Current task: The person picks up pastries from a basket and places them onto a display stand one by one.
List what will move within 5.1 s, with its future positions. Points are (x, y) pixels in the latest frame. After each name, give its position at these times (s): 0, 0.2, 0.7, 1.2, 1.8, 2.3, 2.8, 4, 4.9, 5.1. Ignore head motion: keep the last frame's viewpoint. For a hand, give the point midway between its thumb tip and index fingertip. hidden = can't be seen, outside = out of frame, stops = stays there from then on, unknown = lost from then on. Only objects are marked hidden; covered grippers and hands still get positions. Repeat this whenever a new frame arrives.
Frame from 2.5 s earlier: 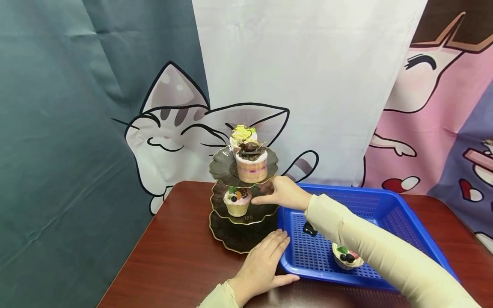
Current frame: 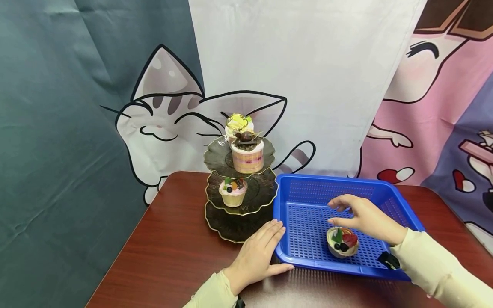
white cupcake with strawberry and blueberries: (343, 242) (343, 242) (343, 242) (343, 242) (343, 242) (341, 240) (342, 239) (342, 239) (344, 234) (345, 232)
right hand: (328, 215) (333, 218) (343, 222) (348, 227) (348, 237) (345, 240) (344, 243) (346, 240) (348, 235) (349, 234)

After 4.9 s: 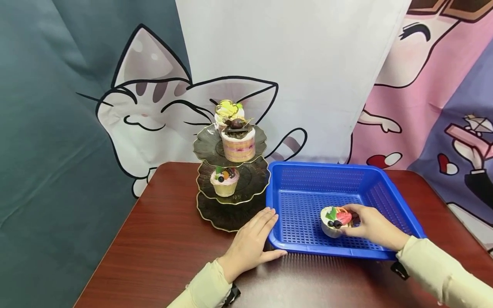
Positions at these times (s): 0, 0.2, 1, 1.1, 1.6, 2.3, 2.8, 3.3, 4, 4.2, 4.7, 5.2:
white cupcake with strawberry and blueberries: (336, 221) (337, 218) (338, 216) (338, 214) (326, 201) (295, 182) (272, 173) (260, 171) (251, 174) stops
right hand: (339, 221) (340, 220) (344, 217) (343, 215) (331, 203) (301, 183) (277, 172) (264, 171) (255, 174) (254, 174) (255, 174) (254, 170)

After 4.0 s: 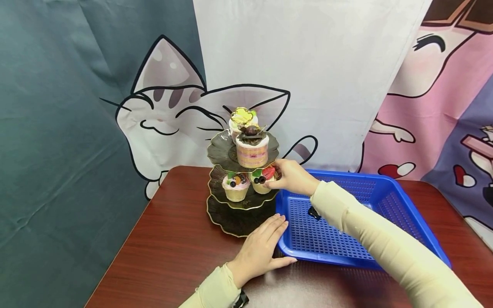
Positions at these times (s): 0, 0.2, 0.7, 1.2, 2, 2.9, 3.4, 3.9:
right hand: (267, 180) (265, 180) (266, 179) (266, 176) (272, 171) (290, 171) (306, 182) (324, 203)

